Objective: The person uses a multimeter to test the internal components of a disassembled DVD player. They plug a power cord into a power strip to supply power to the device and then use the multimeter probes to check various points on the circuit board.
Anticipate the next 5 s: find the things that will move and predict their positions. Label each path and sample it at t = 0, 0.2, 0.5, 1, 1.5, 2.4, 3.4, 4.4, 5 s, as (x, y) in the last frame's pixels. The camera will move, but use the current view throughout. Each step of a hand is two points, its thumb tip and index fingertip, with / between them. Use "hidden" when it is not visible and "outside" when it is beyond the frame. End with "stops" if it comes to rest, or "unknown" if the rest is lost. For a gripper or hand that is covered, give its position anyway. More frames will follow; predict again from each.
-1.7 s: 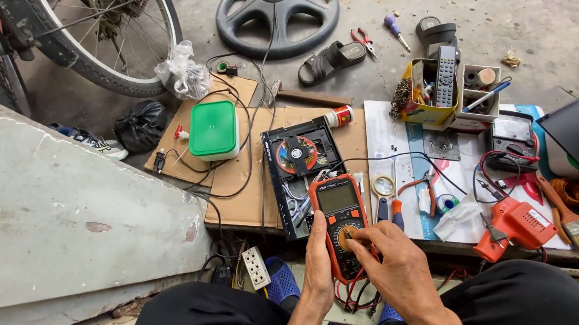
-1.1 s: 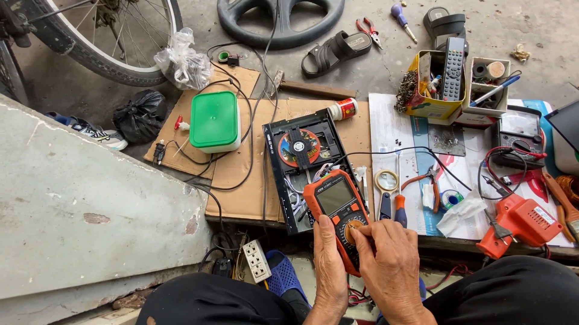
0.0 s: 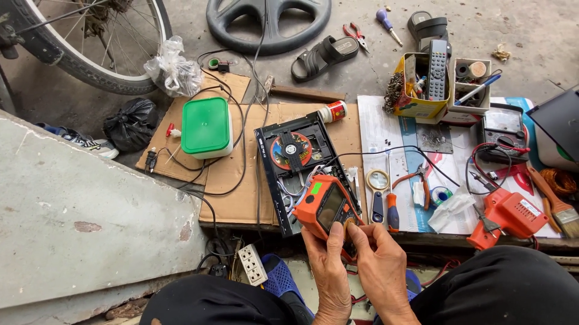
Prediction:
orange digital multimeter: (327, 211) (330, 212) (331, 214) (330, 221) (333, 226) (349, 240) (385, 251) (376, 253) (379, 256)
left hand: (335, 227)/(323, 210) (339, 230)/(328, 213) (340, 232)/(328, 215) (313, 220)/(317, 207) (306, 218)/(326, 208) (326, 216)/(348, 220) (384, 268)/(384, 258) (374, 266)/(374, 259) (380, 268)/(379, 262)
right hand: (351, 228)/(352, 241) (353, 226)/(354, 240) (353, 225)/(356, 242) (397, 220)/(380, 229) (396, 224)/(385, 227) (366, 229)/(343, 221) (414, 252)/(383, 255) (404, 250)/(375, 254) (411, 255)/(381, 247)

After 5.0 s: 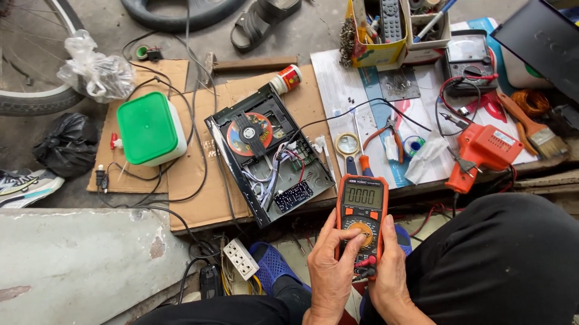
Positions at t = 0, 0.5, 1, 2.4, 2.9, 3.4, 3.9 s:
orange digital multimeter: (361, 226) (362, 225) (361, 221) (195, 191) (194, 174) (204, 175) (204, 175)
red and black multimeter probe leads: outside outside outside outside outside (335, 243) (330, 245)
left hand: (363, 239)/(361, 234) (363, 238)/(361, 235) (359, 237)/(356, 234) (188, 187)/(186, 197) (188, 180)/(184, 180) (339, 239)/(332, 243) (338, 241)/(335, 245)

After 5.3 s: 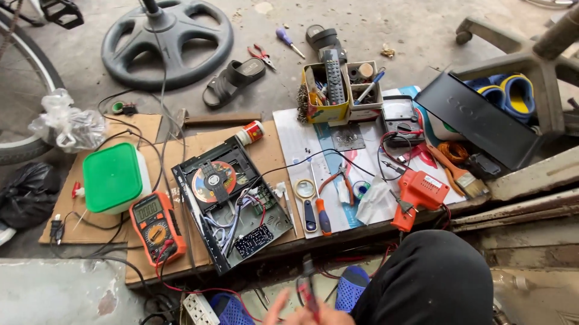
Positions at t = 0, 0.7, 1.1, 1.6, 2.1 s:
red and black multimeter probe leads: (306, 291) (346, 218) stops
black power cord with plug: (333, 151) (336, 151) (347, 163) (318, 135) (253, 71)
left hand: (283, 311)/(276, 287) (330, 259)/(326, 244) (363, 250)/(359, 236) (336, 255)/(329, 240) (169, 206)/(24, 144)
right hand: (306, 301)/(310, 316) (396, 205)/(406, 194) (435, 202)/(435, 201) unknown

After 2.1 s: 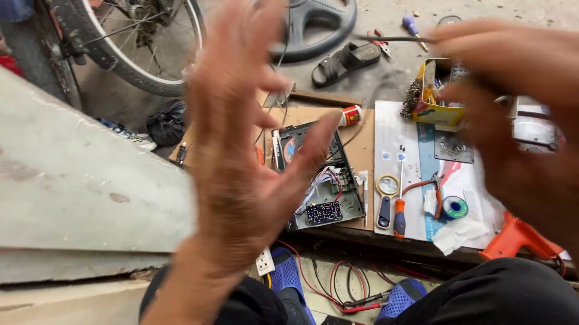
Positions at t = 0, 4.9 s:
black power cord with plug: (398, 39) (225, 272)
left hand: (324, 122)/(274, 42) outside

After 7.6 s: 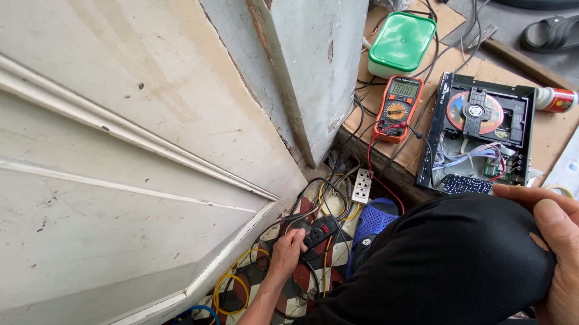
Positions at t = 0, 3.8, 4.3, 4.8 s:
black power cord with plug: (317, 182) (393, 123) stops
left hand: (302, 229)/(306, 231) (399, 176)/(400, 180) (420, 180)/(417, 173) (434, 189)/(434, 182)
right hand: (542, 205)/(510, 193) outside outside (467, 228)/(460, 225)

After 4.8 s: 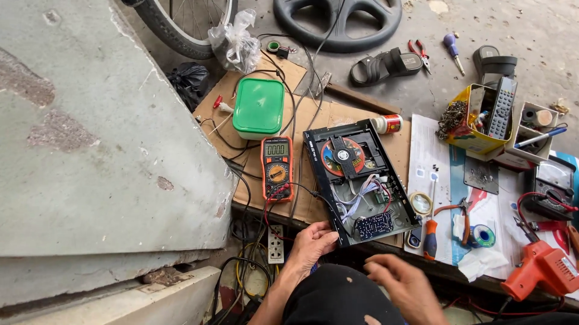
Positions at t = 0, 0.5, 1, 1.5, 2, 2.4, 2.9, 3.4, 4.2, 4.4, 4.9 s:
open black DVD player: (359, 182) (358, 181) (363, 181) (362, 181) (357, 177) (360, 173) (358, 173) (357, 172) (357, 171) (356, 172) (352, 173)
left hand: (336, 235)/(335, 224) (325, 198)/(322, 196) (328, 198)/(331, 200) (337, 195)/(336, 194) (341, 195)/(339, 197) (342, 197)/(335, 205) (347, 195)/(341, 201) (351, 194)/(342, 195) stops
right hand: (374, 267)/(368, 262) (343, 264)/(340, 259) (351, 245)/(343, 242) (355, 249)/(351, 251) (342, 190)/(342, 182) (309, 154)/(319, 125) (315, 146)/(316, 124) (315, 143)/(313, 126) (315, 142)/(316, 113) (315, 143)/(313, 110) (316, 139)/(313, 108)

